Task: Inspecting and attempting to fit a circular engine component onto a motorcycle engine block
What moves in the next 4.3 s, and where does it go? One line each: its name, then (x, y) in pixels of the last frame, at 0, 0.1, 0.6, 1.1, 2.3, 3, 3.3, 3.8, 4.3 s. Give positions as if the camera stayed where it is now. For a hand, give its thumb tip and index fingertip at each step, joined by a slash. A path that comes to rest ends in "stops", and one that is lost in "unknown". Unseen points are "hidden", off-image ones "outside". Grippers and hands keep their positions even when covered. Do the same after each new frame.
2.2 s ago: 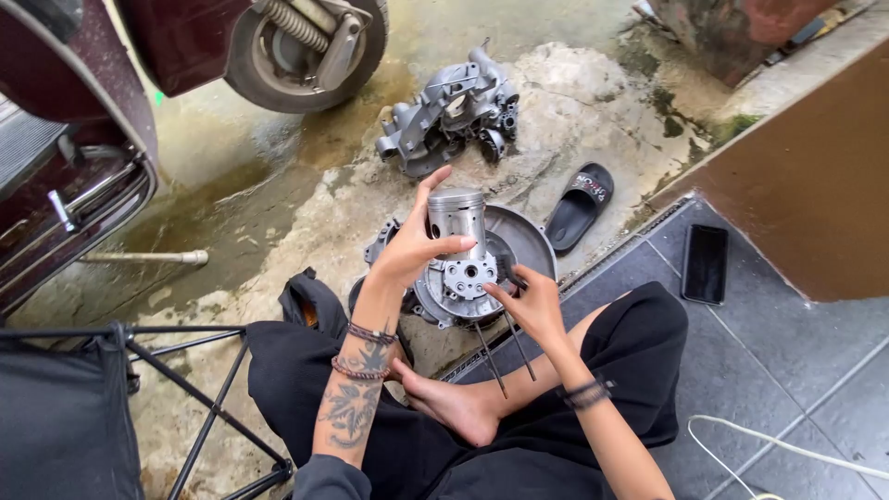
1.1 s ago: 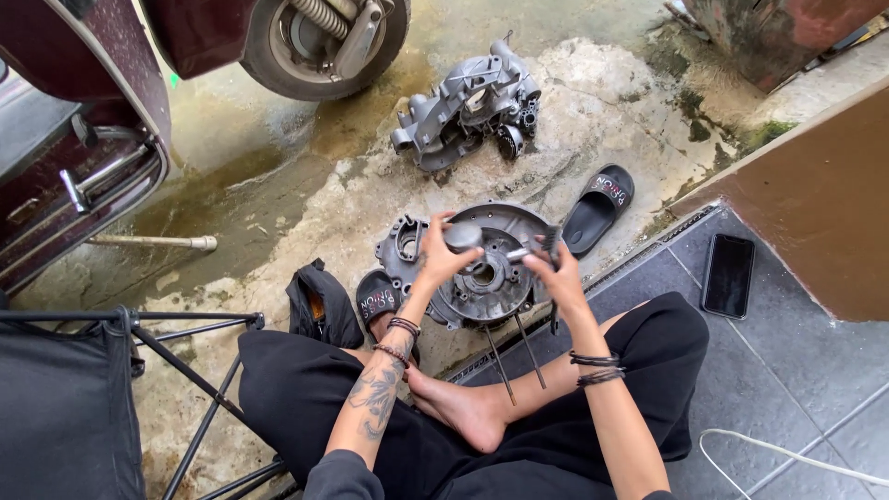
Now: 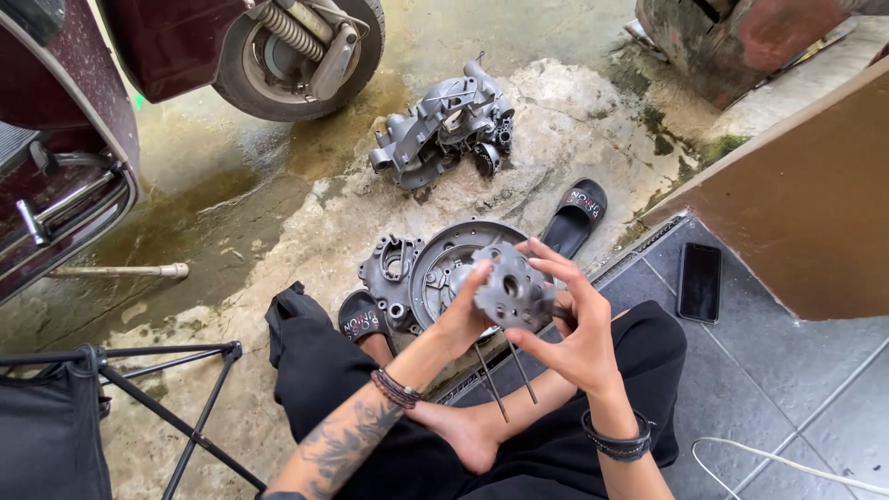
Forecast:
round metal plate with holes: (513, 287) (497, 269) (496, 282) (483, 277) (468, 279) (461, 271) (450, 271) (463, 271) (455, 269)
black cleaning brush: (558, 311) (543, 299) (521, 329) (508, 303) (474, 312) (474, 310) (462, 325) (482, 295) (468, 325)
left hand: (489, 256)/(529, 247) (460, 246)/(508, 216) (475, 300)/(534, 242) (468, 258)/(515, 231) (461, 235)/(500, 241) (453, 228)/(482, 227) (443, 231)/(462, 221) (462, 242)/(473, 225) (451, 234)/(465, 215)
right hand: (501, 332)/(531, 258) (513, 330)/(550, 250) (520, 351)/(536, 313) (510, 319)/(513, 284) (477, 332)/(480, 296) (475, 326)/(478, 291) (463, 343)/(463, 309) (481, 312)/(483, 274) (470, 341)/(469, 305)

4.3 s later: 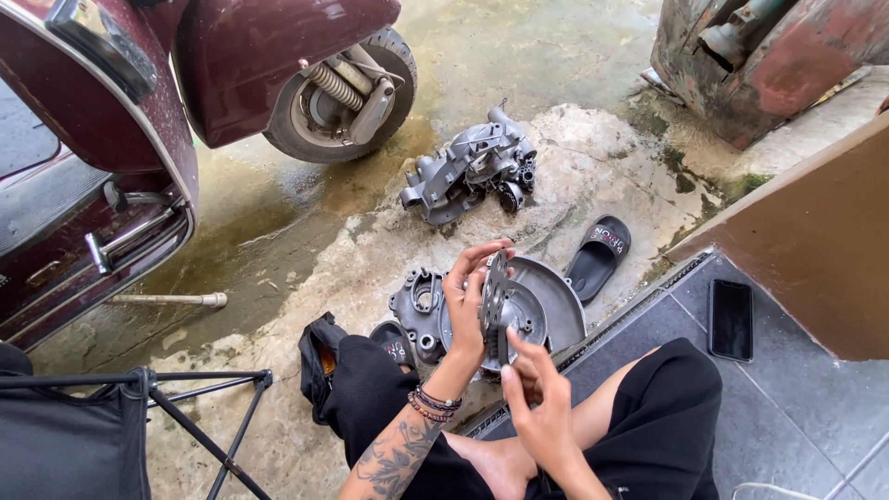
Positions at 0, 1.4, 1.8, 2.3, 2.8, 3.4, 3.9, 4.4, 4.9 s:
round metal plate with holes: (493, 299) (494, 303) (500, 306) (499, 303) (511, 318) (514, 315) (506, 311) (511, 313) (502, 314)
black cleaning brush: (504, 353) (504, 337) (516, 316) (505, 344) (534, 307) (543, 299) (513, 325) (537, 300) (529, 303)
left hand: (488, 266)/(502, 249) (494, 271)/(504, 258) (501, 279)/(508, 262) (494, 267)/(510, 260) (520, 283)/(535, 276) (523, 286)/(537, 280) (519, 281)/(532, 273) stops
right hand: (506, 369)/(505, 334) (505, 353)/(506, 320) (516, 332)/(518, 303) (507, 362)/(508, 327) (531, 324)/(538, 293) (541, 316)/(549, 282) (514, 340)/(517, 307) (538, 315)/(542, 281) (528, 321)/(530, 292)

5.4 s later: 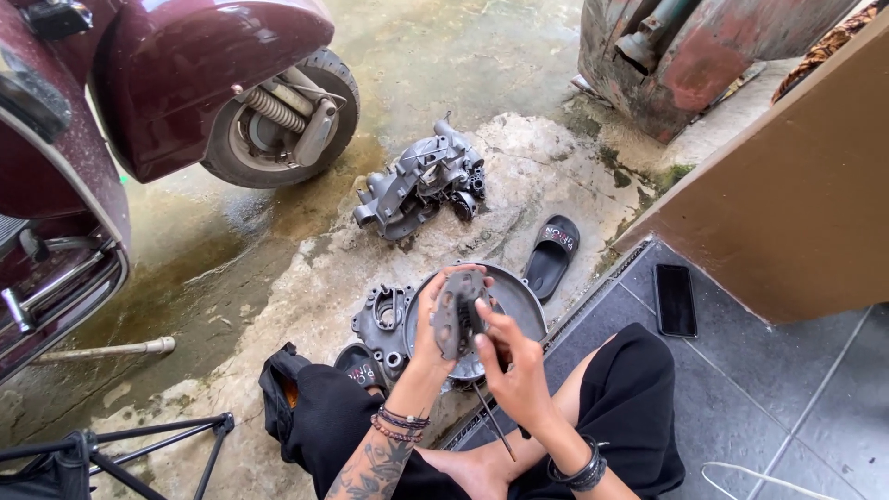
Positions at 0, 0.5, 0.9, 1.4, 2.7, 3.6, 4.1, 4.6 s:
round metal plate with holes: (457, 314) (461, 311) (454, 311) (465, 315) (474, 315) (472, 304) (486, 295) (473, 284)
black cleaning brush: (475, 319) (485, 323) (483, 341) (498, 322) (506, 282) (500, 369) (516, 341) (499, 305)
left hand: (469, 281)/(477, 271) (465, 277)/(475, 271) (456, 276)/(465, 268) (458, 273)/(479, 271) (464, 283)/(504, 271) (475, 268)/(486, 262) (499, 262)/(510, 256) (490, 254)/(502, 249)
right hand: (479, 338)/(476, 305) (489, 339)/(486, 306) (484, 354)/(479, 321) (500, 337)/(501, 303) (525, 311)/(518, 283) (512, 409)/(498, 431) (526, 371)/(516, 401) (508, 335)/(499, 367)

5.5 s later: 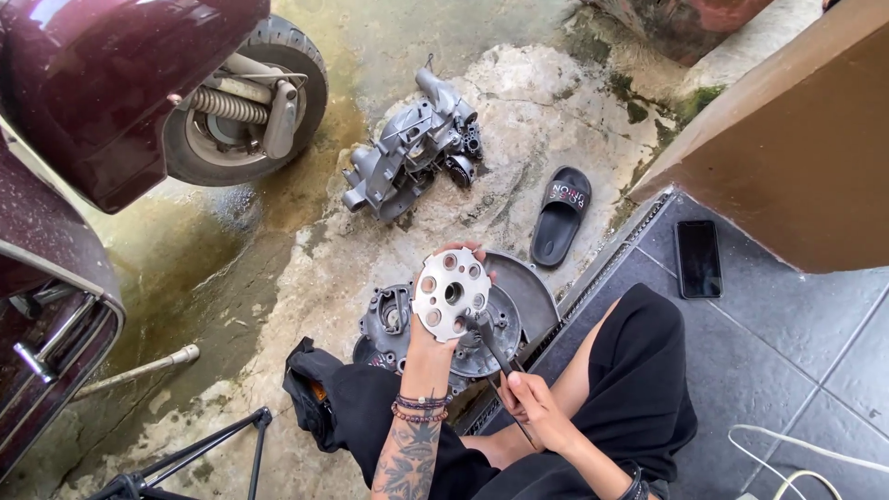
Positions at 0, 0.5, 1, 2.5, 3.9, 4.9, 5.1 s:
round metal plate with holes: (453, 293) (475, 303) (464, 307) (445, 310) (461, 321) (480, 300) (484, 298)
black cleaning brush: (496, 350) (488, 331) (482, 340) (486, 334) (489, 341) (514, 312) (513, 316)
left hand: (446, 260)/(457, 249) (478, 265)/(487, 262) (467, 274)/(476, 264) (432, 268)/(453, 266) (467, 289)/(475, 277) (488, 267)/(495, 256) (496, 266)/(500, 254)
right hand: (510, 375)/(519, 406) (505, 359)/(509, 390) (502, 367)/(507, 399) (502, 368)/(497, 391) (508, 363)/(508, 388) (531, 333)/(521, 360) (526, 336)/(519, 366)

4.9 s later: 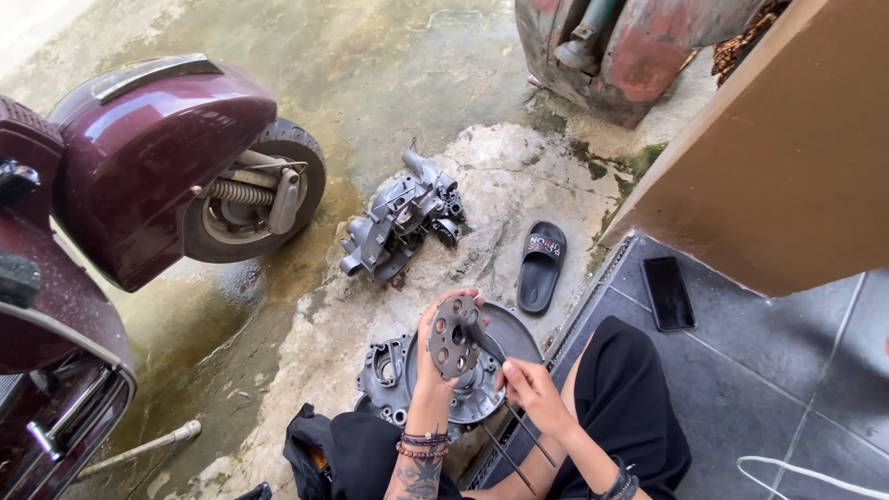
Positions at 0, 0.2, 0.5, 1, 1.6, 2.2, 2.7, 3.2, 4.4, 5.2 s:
round metal plate with holes: (454, 336) (459, 334) (464, 346) (455, 356) (446, 358) (419, 359) (434, 362) (446, 362) (419, 350) (424, 352)
black cleaning brush: (489, 347) (489, 351) (496, 356) (487, 358) (476, 353) (464, 373) (465, 344) (473, 336) (461, 356) (457, 381)
left hand: (459, 306)/(464, 296) (466, 305)/(469, 294) (468, 316)/(474, 306) (454, 323)/(468, 317) (440, 326)/(454, 318) (416, 325)/(419, 318) (439, 326)/(441, 319) (445, 327)/(448, 319) (408, 320)/(423, 308) (417, 318)/(431, 309)
right hand: (504, 364)/(499, 392) (501, 368)/(499, 398) (508, 376)/(506, 406) (504, 378)/(489, 378) (483, 374)/(477, 393) (478, 396)/(487, 420) (476, 365)/(487, 394) (483, 356)/(493, 384) (476, 371)/(486, 403) (471, 393)/(490, 417)

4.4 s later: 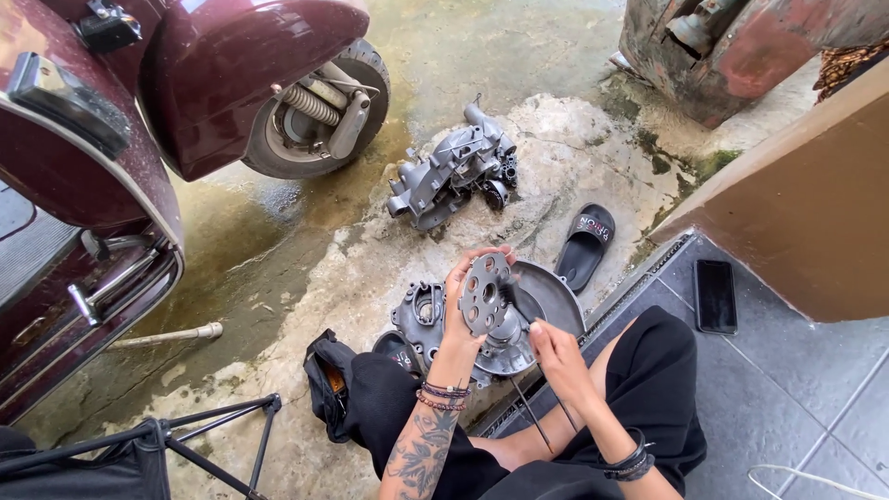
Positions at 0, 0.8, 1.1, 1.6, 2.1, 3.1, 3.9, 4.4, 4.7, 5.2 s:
round metal plate with holes: (486, 292) (492, 294) (490, 294) (497, 298) (492, 298) (509, 306) (508, 309) (515, 309) (537, 310) (532, 309)
black cleaning brush: (521, 307) (511, 330) (513, 326) (510, 343) (508, 353) (524, 338) (523, 325) (528, 324) (559, 296) (571, 296)
left hand: (482, 260)/(497, 252) (492, 259)/(506, 254) (495, 262)/(501, 254) (499, 268)/(505, 260) (489, 276)/(503, 254) (508, 286)/(530, 263) (502, 284)/(527, 273) (515, 288)/(542, 268) (529, 293)/(536, 248) (508, 294)/(504, 271)
right hand: (535, 324)/(538, 356) (524, 345)/(538, 371) (526, 342)/(536, 374) (523, 362)/(529, 392) (521, 364)/(523, 400) (530, 344)/(527, 368) (529, 338)/(529, 367) (532, 332)/(530, 361) (563, 318)/(555, 311) (555, 309)/(559, 318)

